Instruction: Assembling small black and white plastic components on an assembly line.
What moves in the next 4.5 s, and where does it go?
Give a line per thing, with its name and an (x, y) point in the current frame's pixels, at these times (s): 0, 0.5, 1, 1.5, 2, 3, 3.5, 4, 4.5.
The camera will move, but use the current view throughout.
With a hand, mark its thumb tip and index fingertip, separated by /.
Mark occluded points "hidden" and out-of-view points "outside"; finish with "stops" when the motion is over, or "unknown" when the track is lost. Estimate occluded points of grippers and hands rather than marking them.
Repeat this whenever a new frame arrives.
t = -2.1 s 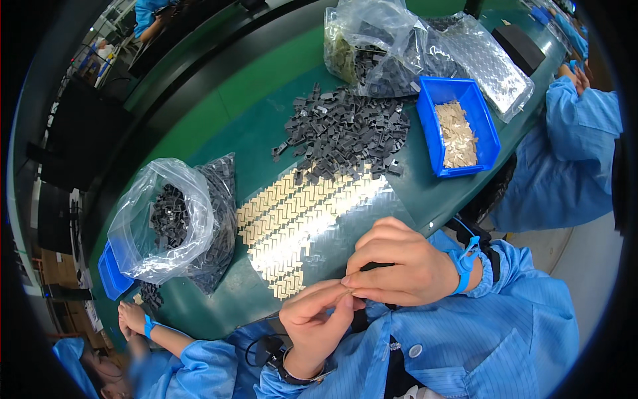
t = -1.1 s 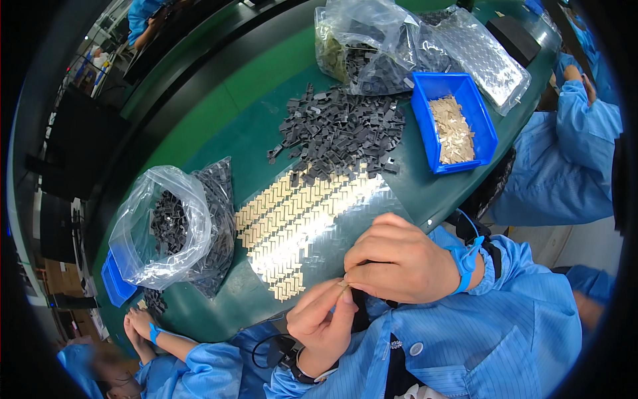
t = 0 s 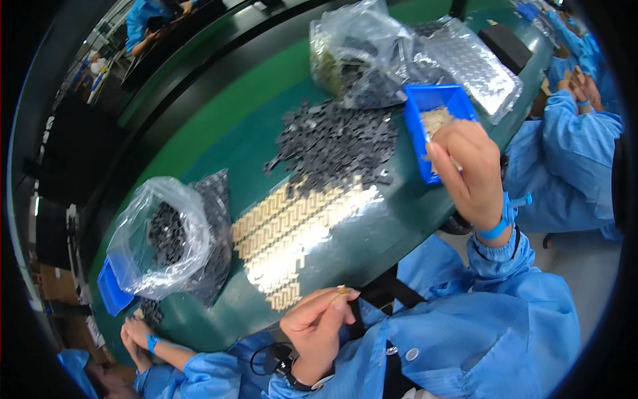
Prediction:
small black plastic clip: (343, 290) (356, 273) (351, 284) (344, 283) (338, 278) (359, 294) (371, 302) hidden hidden
left hand: (340, 300)/(346, 293) (351, 286)/(362, 279) (351, 293)/(345, 270) (335, 290)/(334, 279) (339, 288)/(339, 277) (314, 280)/(314, 271) (363, 319)/(372, 318) (361, 308)/(374, 297) outside
right hand: (410, 245)/(408, 236) (404, 271)/(402, 262) (363, 303)/(362, 294) (360, 314)/(357, 304) (350, 322)/(347, 312) (457, 200)/(448, 205) (386, 296)/(378, 291) unknown

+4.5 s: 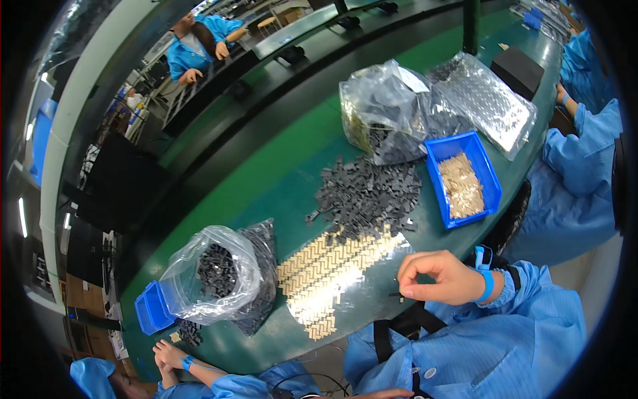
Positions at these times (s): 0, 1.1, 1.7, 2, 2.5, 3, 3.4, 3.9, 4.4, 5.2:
small black plastic clip: hidden (418, 269) (401, 259) (393, 274) (377, 297) (361, 319) (377, 301) stops
small black plastic clip: hidden hidden (344, 235) (362, 276) (364, 289) hidden hidden hidden hidden hidden
left hand: outside (370, 236)/(375, 215) (344, 244)/(343, 228) (350, 275)/(350, 256) (360, 291)/(361, 273) (371, 317)/(372, 298) (371, 313)/(368, 294) (374, 312)/(366, 296) unknown

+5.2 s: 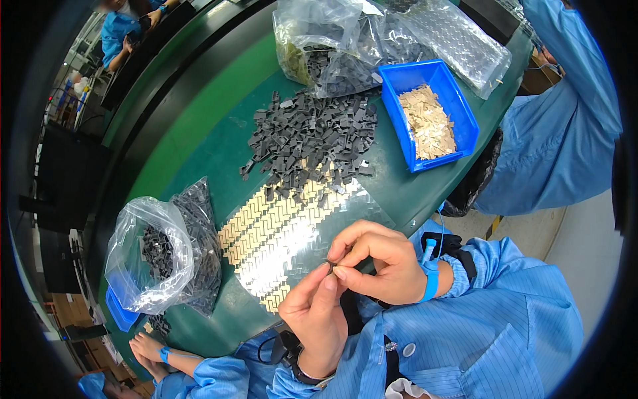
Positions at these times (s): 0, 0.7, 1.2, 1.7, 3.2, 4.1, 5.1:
small black plastic clip: (332, 266) (327, 283) (338, 281) (342, 279) hidden hidden hidden
tan adhesive strip: hidden hidden hidden hidden hidden (305, 261) (359, 274)
left hand: (324, 281)/(322, 263) (327, 292)/(311, 272) (341, 287)/(327, 258) (331, 289)/(333, 268) (295, 279)/(277, 245) (307, 285)/(300, 264) (358, 284)/(364, 270)
right hand: (330, 312)/(328, 305) (338, 293)/(336, 286) (344, 285)/(349, 280) unknown

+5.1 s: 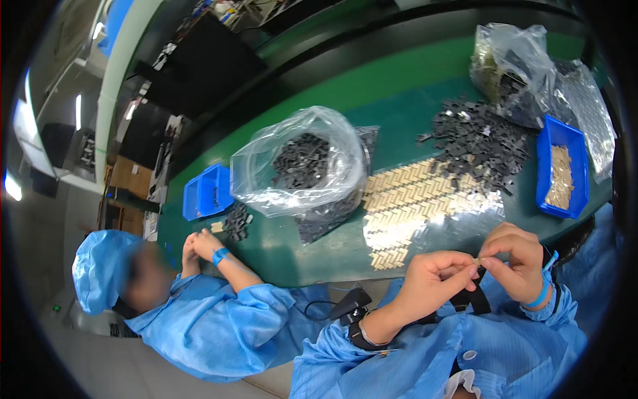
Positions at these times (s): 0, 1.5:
tan adhesive strip: (477, 261) (453, 258)
left hand: (468, 271)/(476, 263) (447, 265)/(453, 260)
right hand: (473, 315)/(470, 303) (472, 261)/(468, 257)

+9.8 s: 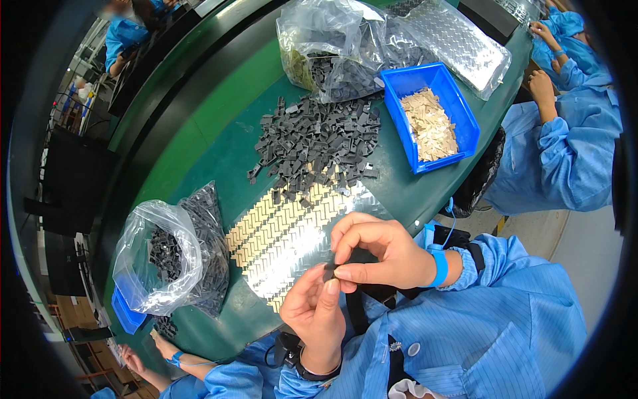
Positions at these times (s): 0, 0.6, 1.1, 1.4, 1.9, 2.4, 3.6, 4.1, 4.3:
small black plastic clip: (330, 271) (347, 284) (339, 279) (340, 284) hidden hidden hidden hidden hidden
left hand: (332, 286)/(319, 264) (352, 291)/(327, 251) (329, 285)/(334, 261) (318, 294)/(327, 272) (196, 390)/(182, 375) outside outside (276, 370)/(258, 357) (290, 313)/(265, 288)

